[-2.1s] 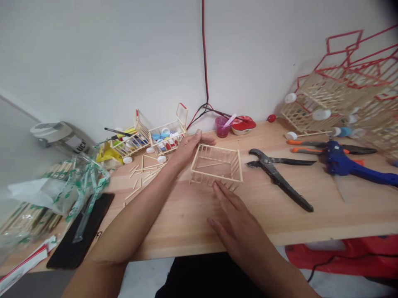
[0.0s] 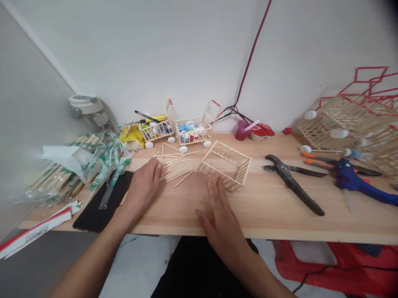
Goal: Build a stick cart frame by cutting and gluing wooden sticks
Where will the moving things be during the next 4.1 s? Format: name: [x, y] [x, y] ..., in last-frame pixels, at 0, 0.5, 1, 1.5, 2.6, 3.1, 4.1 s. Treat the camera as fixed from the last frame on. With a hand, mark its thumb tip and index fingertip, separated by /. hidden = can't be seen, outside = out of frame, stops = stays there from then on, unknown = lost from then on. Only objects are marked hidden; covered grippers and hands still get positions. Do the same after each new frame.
wooden stick basket frame: [225, 166] [225, 166] [225, 166] [225, 166] [226, 169] [235, 173] [235, 171]
left hand: [160, 166]/[159, 176] [182, 179]/[179, 185] [191, 184]/[190, 181] [195, 174]/[194, 171] [196, 163]/[197, 174] [198, 162]/[205, 168] [201, 154]/[203, 162]
right hand: [202, 209]/[207, 181] [203, 212]/[205, 185] [203, 213]/[205, 186] [203, 214]/[204, 186] [203, 215]/[207, 188] [206, 221]/[207, 192] [229, 255]/[216, 230]

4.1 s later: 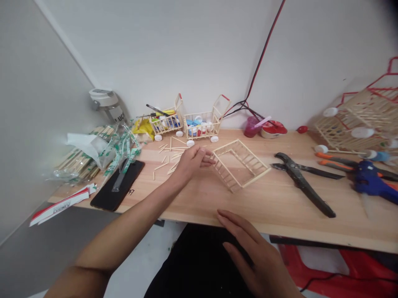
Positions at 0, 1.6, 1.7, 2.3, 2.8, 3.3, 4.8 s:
wooden stick basket frame: [240, 165] [238, 164] [238, 164] [235, 156] stops
left hand: [207, 147]/[209, 154] [205, 148]/[212, 153] [207, 145]/[213, 150] [210, 137]/[209, 143] [200, 162]/[212, 158] [216, 174]/[231, 169] [253, 172]/[254, 170]
right hand: [228, 243]/[218, 218] [259, 142]/[246, 153] [261, 142]/[245, 154] [264, 144]/[250, 148] [287, 156]/[273, 153] [259, 176]/[250, 169] [273, 165]/[264, 162]

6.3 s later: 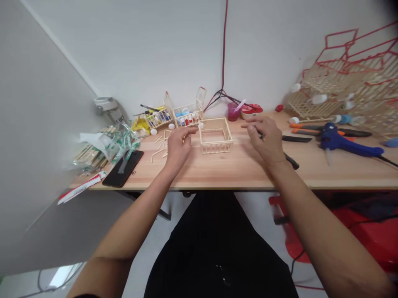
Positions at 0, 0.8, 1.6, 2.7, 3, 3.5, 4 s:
left hand: [189, 136]/[199, 132] [194, 151]/[203, 142] [194, 153]/[204, 144] stops
right hand: [249, 127]/[242, 128] [253, 128]/[241, 129] [220, 156]/[214, 144] [222, 155]/[218, 143] [223, 154]/[220, 143] [224, 152]/[222, 144] [225, 152]/[224, 144]

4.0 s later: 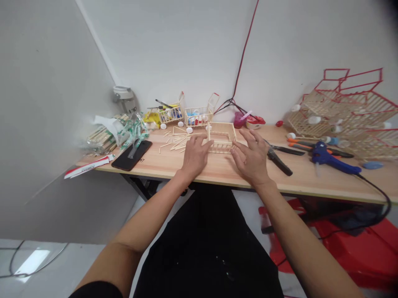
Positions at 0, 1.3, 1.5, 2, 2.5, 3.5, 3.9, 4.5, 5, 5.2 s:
left hand: [206, 149]/[214, 142] [214, 147]/[220, 142] [215, 147]/[220, 142] [214, 147]/[221, 142] [233, 145]/[234, 144] [222, 143]/[227, 136] [202, 145]/[212, 142] [191, 144]/[200, 137] [187, 147]/[190, 146] [187, 147]/[188, 150]
right hand: [231, 151]/[231, 144] [239, 148]/[236, 143] [237, 149]/[234, 144] [240, 147]/[239, 140] [249, 144]/[248, 136] [240, 148]/[237, 140] [235, 151]/[231, 143] stops

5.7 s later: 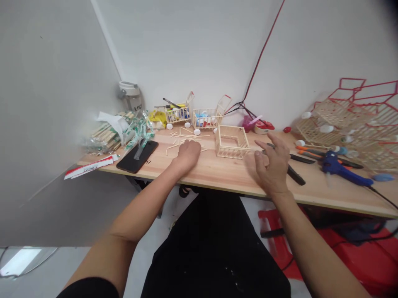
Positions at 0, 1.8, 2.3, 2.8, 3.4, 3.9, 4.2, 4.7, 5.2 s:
blue hot glue gun: [338, 167] hidden [287, 107] [286, 130] [285, 144] [283, 143] [285, 144] [284, 143] hidden
thin wooden stick: hidden [231, 108] [230, 117] [226, 118] [234, 129] [237, 137] stops
left hand: [192, 150]/[195, 152] [234, 111]/[232, 112] [232, 118]/[232, 122] [225, 122]/[226, 123] [230, 128]/[231, 132] [233, 135]/[230, 141] [233, 138]/[229, 143] stops

